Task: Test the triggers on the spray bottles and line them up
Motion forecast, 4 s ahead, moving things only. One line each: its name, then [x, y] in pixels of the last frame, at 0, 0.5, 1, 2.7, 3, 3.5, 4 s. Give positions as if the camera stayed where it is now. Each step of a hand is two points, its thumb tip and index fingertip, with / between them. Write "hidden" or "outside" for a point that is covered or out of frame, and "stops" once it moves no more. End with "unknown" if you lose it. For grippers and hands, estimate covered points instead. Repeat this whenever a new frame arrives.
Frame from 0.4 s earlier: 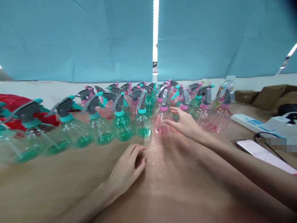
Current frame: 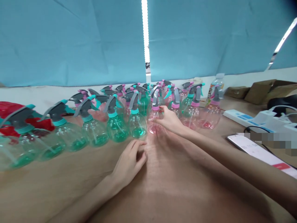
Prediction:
pink spray bottle: [155, 116] [165, 131] [170, 154] [155, 148] [155, 148] [156, 147] [158, 145]
left hand: [144, 152]/[148, 146] [162, 138]/[153, 125] [175, 136]/[171, 116] [159, 137]/[164, 129] [159, 134]/[161, 121] [158, 137]/[162, 127] [161, 136]/[164, 125]
right hand: [151, 119]/[158, 106] [161, 137]/[162, 120] [163, 181]/[164, 146] unknown

